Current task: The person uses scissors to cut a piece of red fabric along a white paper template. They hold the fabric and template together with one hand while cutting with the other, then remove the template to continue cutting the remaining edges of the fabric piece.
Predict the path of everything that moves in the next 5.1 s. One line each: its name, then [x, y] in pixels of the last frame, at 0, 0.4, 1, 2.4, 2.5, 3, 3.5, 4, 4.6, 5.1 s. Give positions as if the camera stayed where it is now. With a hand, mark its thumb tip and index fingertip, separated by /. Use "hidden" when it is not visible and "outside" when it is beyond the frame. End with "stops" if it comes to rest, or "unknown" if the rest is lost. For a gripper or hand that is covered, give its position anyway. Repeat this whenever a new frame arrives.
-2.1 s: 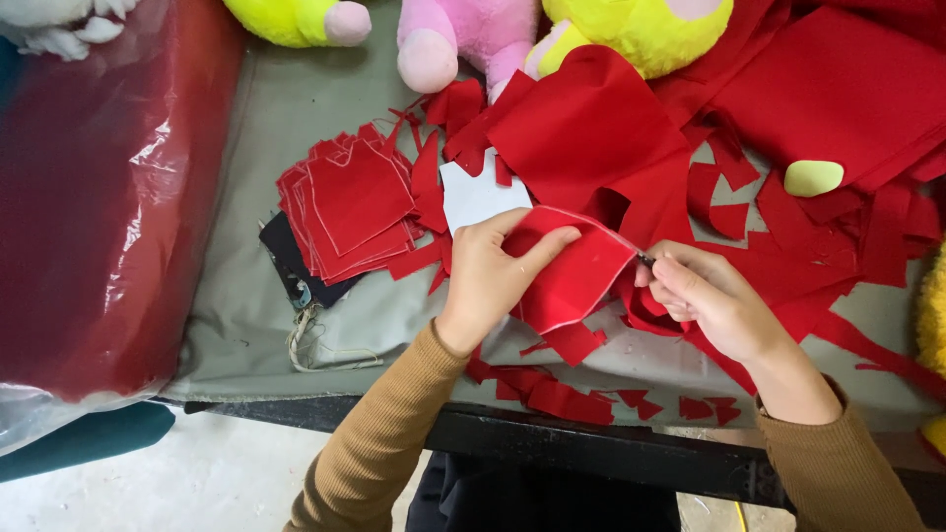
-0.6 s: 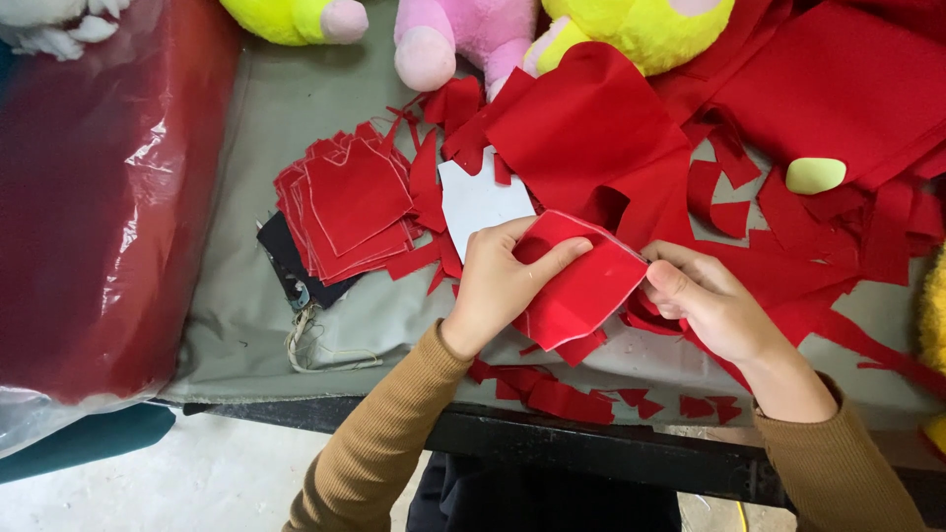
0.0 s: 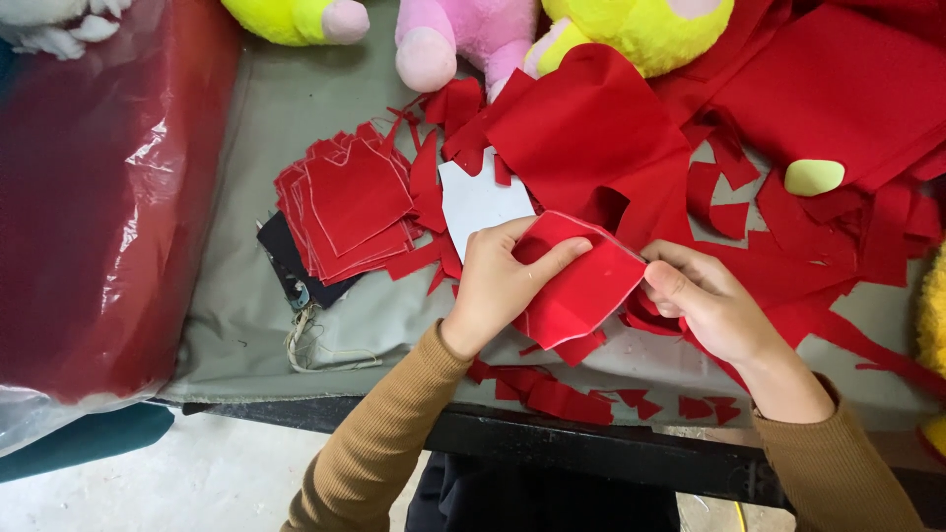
left hand: [585, 242]/[571, 229] [583, 242]/[569, 230] [583, 241]/[567, 230] [602, 254]/[587, 234] [602, 255]/[587, 236] [598, 252]/[584, 233] [602, 259]/[587, 240] [604, 264]/[592, 242] [603, 262]/[591, 240] [599, 264]/[603, 255]

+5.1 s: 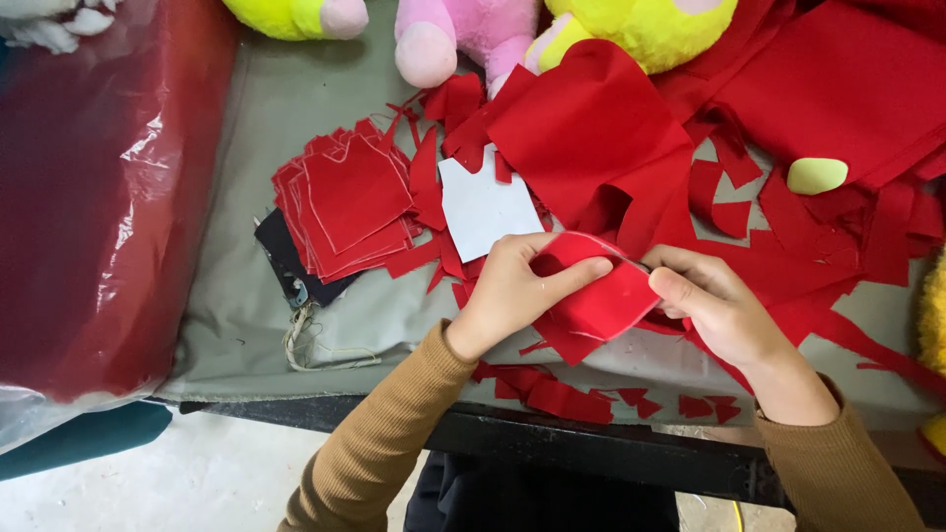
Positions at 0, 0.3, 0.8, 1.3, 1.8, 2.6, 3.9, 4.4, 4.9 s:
right hand: [651, 276]/[647, 304] [645, 275]/[634, 298] [638, 274]/[629, 294] [638, 277]/[625, 295] [637, 277]/[628, 296] [628, 273]/[617, 292] [638, 276]/[626, 296] stops

